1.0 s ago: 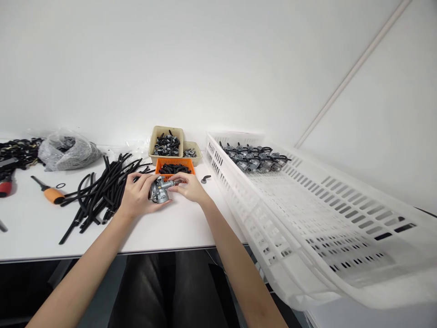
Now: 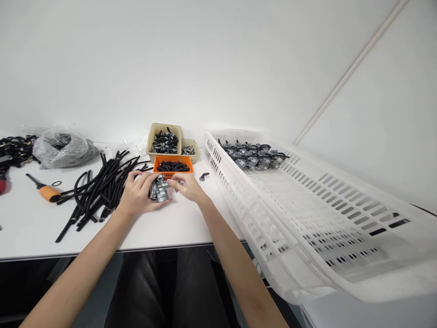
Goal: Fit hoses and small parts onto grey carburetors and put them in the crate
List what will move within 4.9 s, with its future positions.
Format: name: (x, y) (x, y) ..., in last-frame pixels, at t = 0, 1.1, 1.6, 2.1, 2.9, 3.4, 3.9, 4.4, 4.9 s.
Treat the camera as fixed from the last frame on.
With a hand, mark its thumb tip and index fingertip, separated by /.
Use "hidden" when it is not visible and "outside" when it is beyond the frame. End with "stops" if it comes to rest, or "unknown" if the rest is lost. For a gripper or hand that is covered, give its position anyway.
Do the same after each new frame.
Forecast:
grey metal carburetor: (159, 190) (156, 188) (156, 186) (155, 187) (156, 188) (152, 182) (152, 181) (152, 183) (153, 185)
small black rubber cap: hidden hidden hidden hidden (192, 160) (177, 169) (173, 170) stops
left hand: (167, 197)/(162, 175) (166, 195)/(158, 172) (165, 194)/(158, 172) (166, 194)/(157, 171) (166, 194)/(158, 171) (164, 189)/(152, 167) stops
right hand: (167, 180)/(171, 187) (167, 183)/(164, 176) (167, 181)/(164, 176) (183, 166)/(180, 170) (185, 164)/(191, 158) (178, 169)/(182, 168) (176, 170)/(181, 170) (175, 171)/(180, 171) (174, 171)/(177, 171)

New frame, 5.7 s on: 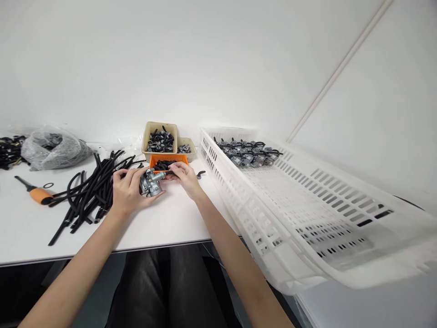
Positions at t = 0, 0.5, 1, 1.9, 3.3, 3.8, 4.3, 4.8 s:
grey metal carburetor: (150, 184) (154, 188) (155, 190) (154, 190) (155, 188) (146, 181) (142, 177) (141, 176)
small black rubber cap: (169, 172) (170, 178) (170, 179) (169, 180) (170, 178) (161, 165) (139, 149) (138, 149)
left hand: (162, 191)/(151, 169) (164, 195)/(156, 173) (166, 196)/(156, 173) (165, 197)/(156, 174) (164, 194)/(155, 174) (151, 181)/(141, 168) (123, 164)/(141, 166) (125, 161)/(140, 163)
right hand: (171, 166)/(170, 169) (169, 168)/(176, 182) (167, 170)/(176, 181) (167, 171)/(172, 181) (167, 170)/(170, 183) (161, 179)/(160, 168) (159, 180)/(156, 173) (157, 182)/(156, 176)

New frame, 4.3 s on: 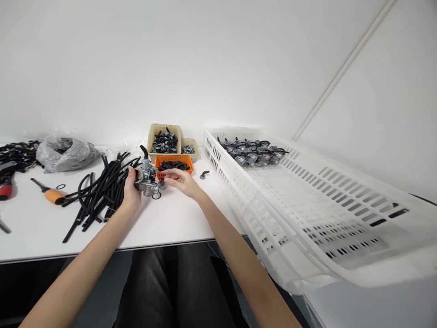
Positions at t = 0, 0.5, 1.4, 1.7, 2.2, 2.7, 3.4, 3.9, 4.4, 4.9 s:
grey metal carburetor: (147, 178) (147, 176) (148, 182) (151, 187) (151, 188) (152, 188) (162, 187) (164, 186) (163, 189) (163, 190)
small black rubber cap: (144, 150) (143, 151) (151, 153) (159, 158) (161, 160) (163, 160) (164, 161) (166, 160) (164, 164) (164, 165)
left hand: (130, 165)/(147, 167) (131, 163)/(146, 165) (133, 164)/(158, 170) (140, 165)/(160, 172) (145, 166)/(158, 175) (149, 167)/(162, 174) (151, 166)/(165, 172) (153, 167)/(166, 171) (162, 175)/(168, 176) (162, 177)/(167, 179)
right hand: (164, 180)/(161, 173) (162, 182)/(161, 177) (166, 175)/(167, 176) (163, 182)/(162, 169) (159, 188)/(159, 174) (160, 185)/(160, 179) (165, 177)/(171, 177) (165, 176)/(173, 177) (162, 182)/(173, 180) (162, 181)/(171, 179)

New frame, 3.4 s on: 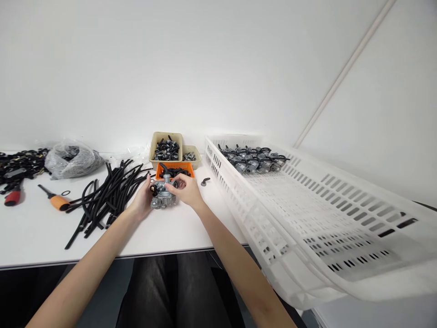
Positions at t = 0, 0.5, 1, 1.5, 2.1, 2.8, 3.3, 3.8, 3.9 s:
grey metal carburetor: (163, 194) (164, 193) (163, 196) (163, 197) (166, 198) (167, 201) (163, 206) stops
small black rubber cap: (165, 169) (166, 168) (165, 172) (165, 173) (168, 176) (170, 177) (170, 182) stops
left hand: (152, 174)/(166, 180) (154, 174)/(167, 178) (162, 182)/(168, 184) (162, 184)/(167, 186) (172, 192)/(170, 188) (173, 197)/(172, 190) (165, 201)/(167, 191) stops
right hand: (165, 185)/(171, 184) (165, 184)/(174, 184) (162, 189)/(173, 187) (162, 188)/(171, 186) (171, 175)/(170, 179) (168, 180)/(170, 178) (168, 182)/(167, 186) stops

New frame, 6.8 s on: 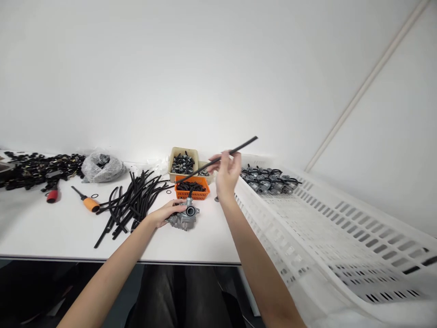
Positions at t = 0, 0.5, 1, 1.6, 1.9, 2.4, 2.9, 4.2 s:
long black rubber hose: (218, 159) (228, 193) (246, 214) (241, 234) (242, 236) (242, 238) (243, 252) (242, 253)
left hand: (188, 207)/(192, 204) (187, 209)/(191, 205) (183, 209)/(184, 201) (187, 207)/(186, 202) (188, 208)/(187, 206) stops
right hand: (224, 151)/(222, 154) (227, 190)/(225, 192) (208, 213)/(215, 225) (197, 227)/(200, 237) (196, 227)/(199, 237) (194, 229)/(197, 244) (195, 228)/(196, 243) (199, 225)/(198, 239)

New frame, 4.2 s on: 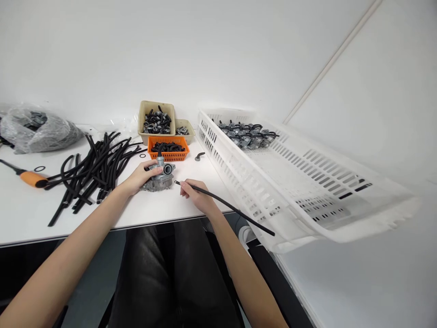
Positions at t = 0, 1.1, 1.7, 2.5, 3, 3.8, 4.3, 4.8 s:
long black rubber hose: (225, 202) (225, 209) (223, 216) (225, 206) (218, 212) (220, 213) (221, 212) (218, 216)
right hand: (181, 183)/(182, 196) (175, 192)/(177, 203) (175, 195)/(175, 203) (176, 193)/(181, 203) (176, 191)/(178, 200) (176, 192)/(175, 199) (175, 193)/(176, 202) (175, 194)/(178, 202)

